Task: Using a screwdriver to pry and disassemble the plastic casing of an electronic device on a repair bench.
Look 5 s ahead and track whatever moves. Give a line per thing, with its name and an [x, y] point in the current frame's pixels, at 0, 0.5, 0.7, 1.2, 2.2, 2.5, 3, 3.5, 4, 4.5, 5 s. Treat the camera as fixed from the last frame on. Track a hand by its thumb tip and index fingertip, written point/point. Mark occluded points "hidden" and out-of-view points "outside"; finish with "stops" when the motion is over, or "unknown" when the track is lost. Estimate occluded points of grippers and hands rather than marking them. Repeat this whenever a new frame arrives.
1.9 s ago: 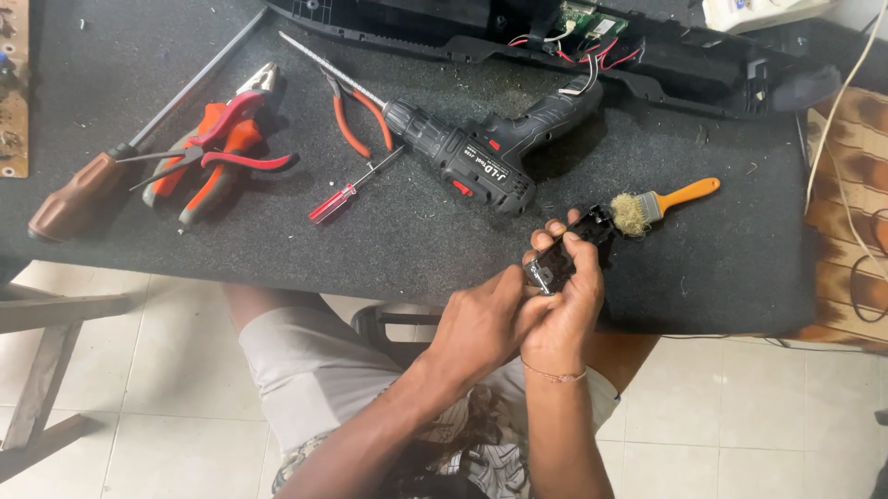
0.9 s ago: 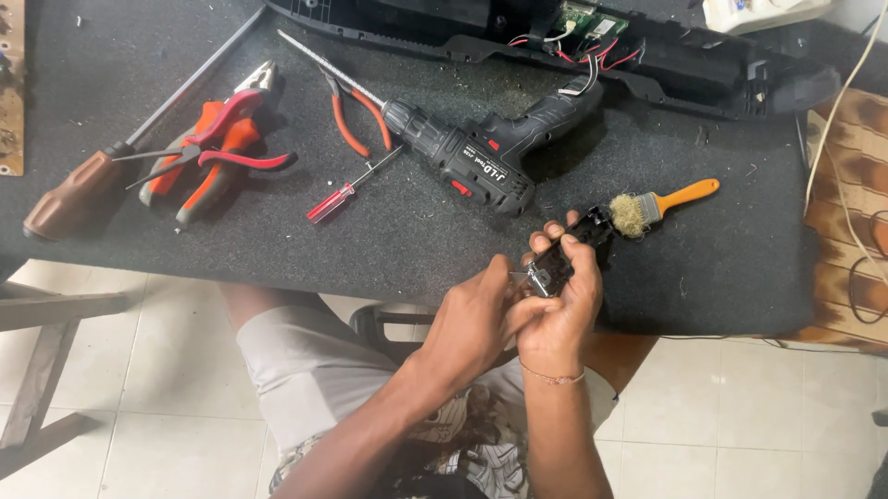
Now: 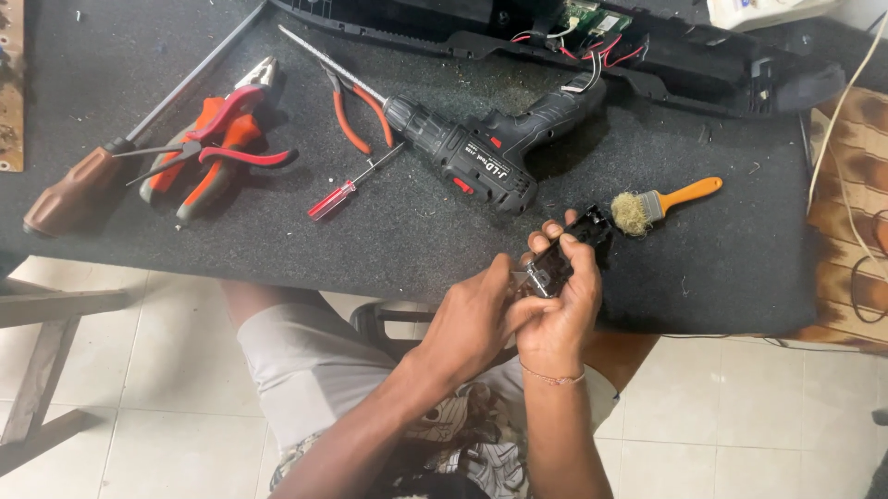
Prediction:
right hand: [561, 237]/[563, 211] [560, 236]/[563, 211] [560, 236]/[563, 212] [560, 236]/[563, 214] [562, 235]/[563, 208] [560, 235]/[564, 209] [560, 236]/[566, 210] [563, 234]/[563, 229] [557, 235]/[561, 210] stops

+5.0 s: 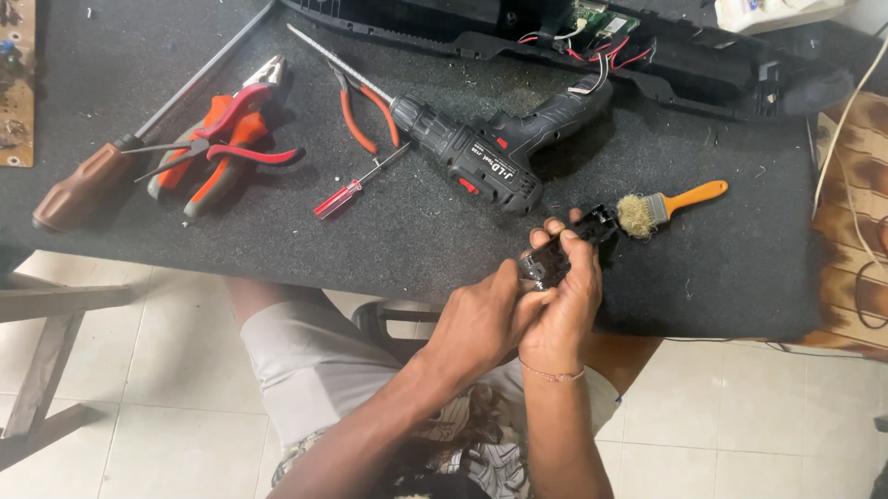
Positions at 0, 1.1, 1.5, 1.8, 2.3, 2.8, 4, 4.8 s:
right hand: [563, 233]/[570, 211] [564, 234]/[571, 208] [564, 234]/[573, 212] [565, 234]/[572, 211] [567, 236]/[569, 218] [562, 235]/[568, 212] [565, 235]/[574, 214] [577, 234]/[593, 211]

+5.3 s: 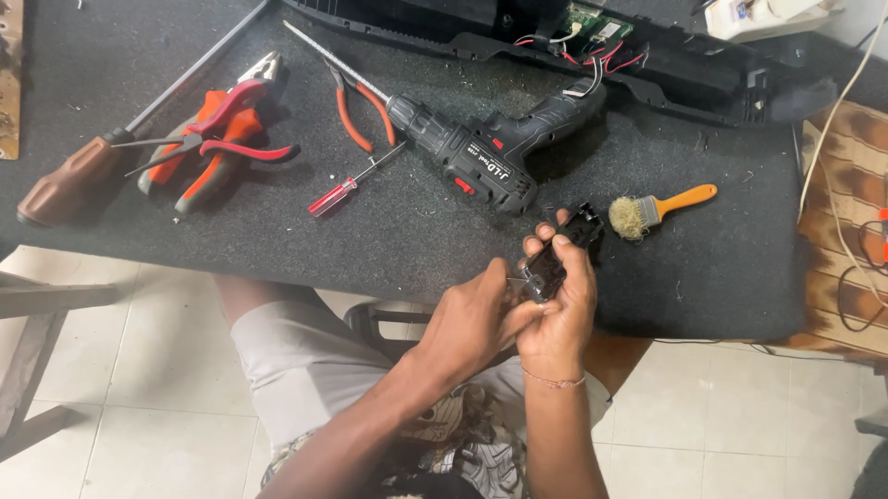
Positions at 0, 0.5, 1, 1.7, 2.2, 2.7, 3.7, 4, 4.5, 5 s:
long black plastic casing panel: [562, 252] [564, 253] [560, 254] [575, 251] [620, 257] [658, 304] [657, 257] [657, 258] [657, 267] [631, 262]
red-handled utility knife: [515, 284] [511, 283] [513, 287] [517, 295] [491, 302] [474, 296] [531, 306] [527, 308] [532, 303] [532, 329]
left hand: [544, 309]/[509, 290] [544, 313]/[510, 288] [548, 317]/[510, 293] [542, 310]/[512, 296] [537, 293]/[512, 281] [525, 279]/[518, 285] [566, 326]/[513, 315] [565, 323]/[512, 317] [559, 310]/[513, 324] [569, 334]/[510, 356]
right hand: [557, 237]/[556, 213] [557, 238]/[564, 212] [555, 240]/[556, 214] [567, 241]/[583, 212] [602, 251]/[659, 228] [620, 269]/[701, 259] [634, 255]/[662, 218] [630, 254]/[660, 217] [628, 261]/[666, 231] [600, 258]/[634, 223]

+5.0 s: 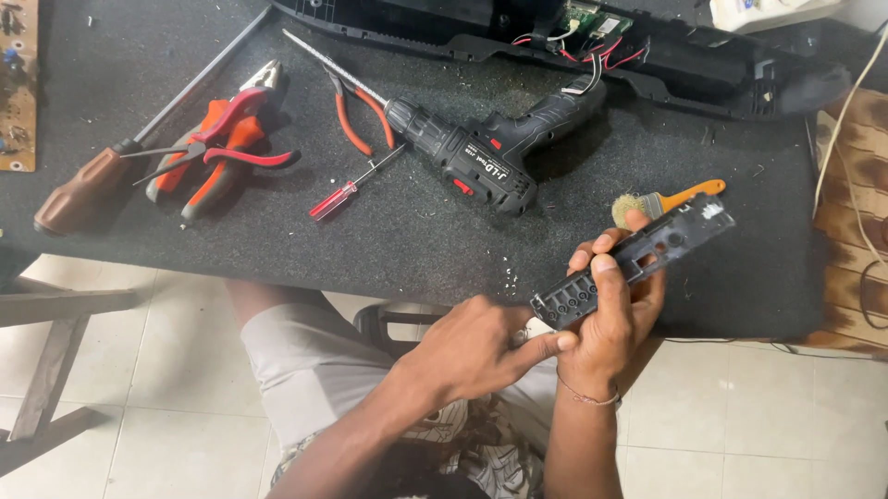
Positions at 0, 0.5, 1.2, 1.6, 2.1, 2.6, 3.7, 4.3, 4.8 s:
long black plastic casing panel: [631, 262] [624, 260] [623, 258] [624, 258] [620, 256] [615, 258] [605, 256] [626, 260] [588, 270]
red-handled utility knife: [531, 330] [522, 344] [512, 313] [511, 312] [510, 317] [505, 310] [500, 314] [494, 320] [515, 314]
left hand: [567, 335]/[510, 357] [562, 355]/[525, 354] [557, 330]/[510, 308] [555, 329]/[510, 305] [548, 325]/[511, 308] [540, 321]/[500, 303] [532, 318]/[498, 327] [543, 327]/[498, 315] [565, 335]/[516, 309]
right hand: [599, 259]/[633, 222] [613, 247]/[625, 224] [598, 253]/[624, 216] [595, 257]/[627, 219] [588, 253]/[623, 223] [584, 253]/[619, 223] [572, 252]/[603, 223] [604, 253]/[632, 227] [580, 258]/[586, 237]

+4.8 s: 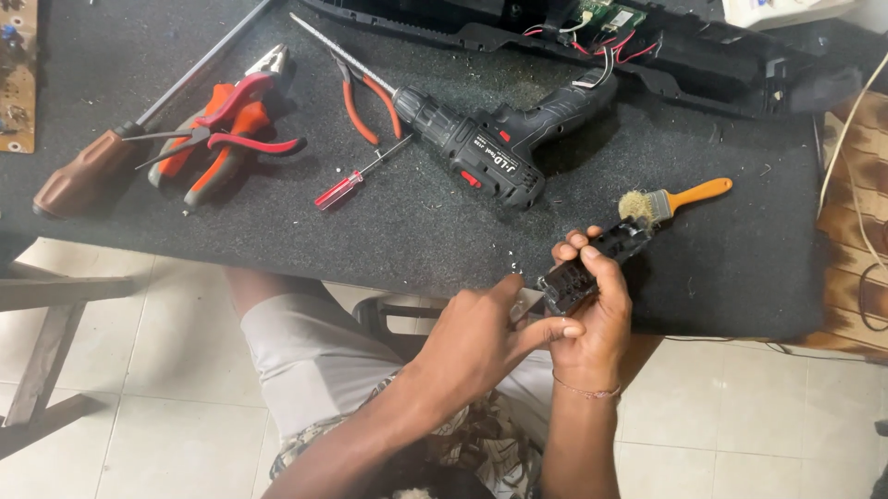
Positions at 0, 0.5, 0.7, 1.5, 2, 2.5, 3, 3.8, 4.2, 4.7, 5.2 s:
long black plastic casing panel: [595, 265] [570, 275] [569, 278] [604, 254] [619, 227] [634, 241] [631, 255] [590, 231] [582, 236] [570, 253] [573, 251]
red-handled utility knife: [522, 308] [517, 302] [514, 302] [371, 314] [378, 276] [374, 288] [374, 303] [483, 430] [511, 335] [541, 263] [548, 253]
left hand: [573, 329]/[521, 303] [566, 326]/[518, 299] [570, 336]/[516, 303] [508, 280]/[477, 281] [516, 202]/[487, 206] [496, 210]/[475, 214] [499, 233]/[468, 231] [487, 384]/[502, 444] [529, 344]/[505, 285] [577, 282]/[579, 225] [579, 275]/[575, 224]
right hand: [587, 252]/[594, 232] [563, 254]/[570, 244] [560, 256]/[567, 245] [608, 233]/[605, 221] [594, 223]/[607, 187] [676, 223]/[612, 184] [681, 224]/[608, 186] [619, 204]/[586, 187] [612, 221]/[584, 176] [589, 264]/[583, 211] [586, 258]/[583, 208]

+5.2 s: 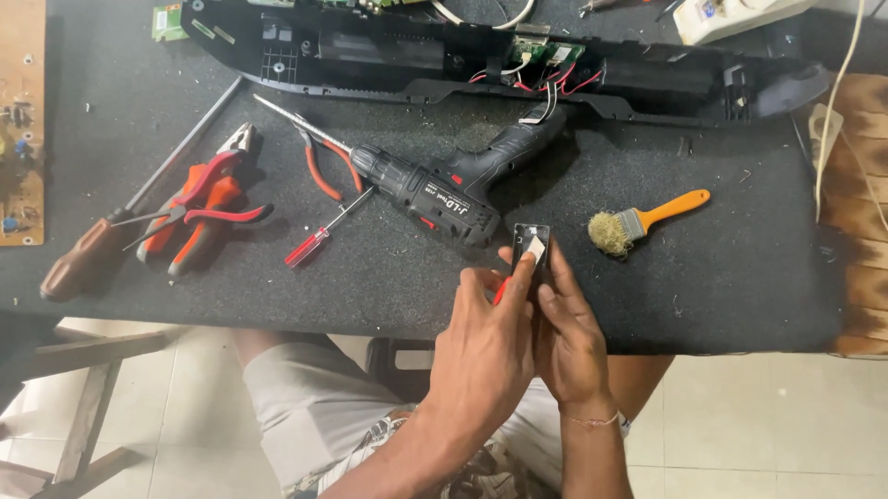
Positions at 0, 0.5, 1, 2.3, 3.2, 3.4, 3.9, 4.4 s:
long black plastic casing panel: [536, 281] [534, 279] [533, 277] [539, 293] [542, 309] [544, 313] [538, 314] [570, 279]
red-handled utility knife: [502, 288] [502, 281] [500, 274] [481, 295] [481, 296] [462, 307] [462, 303] [440, 302]
left hand: [533, 308]/[527, 257] [535, 301]/[530, 251] [523, 294]/[526, 242] [484, 310]/[495, 262] [478, 312]/[485, 272] [466, 317]/[479, 288] [464, 319]/[472, 284] [437, 311]/[457, 285]
right hand: [545, 289]/[545, 238] [541, 288]/[545, 237] [538, 287]/[548, 238] [550, 284]/[539, 244] [541, 309]/[519, 262] [542, 315]/[519, 264] [536, 316]/[514, 264] [594, 300]/[561, 248]

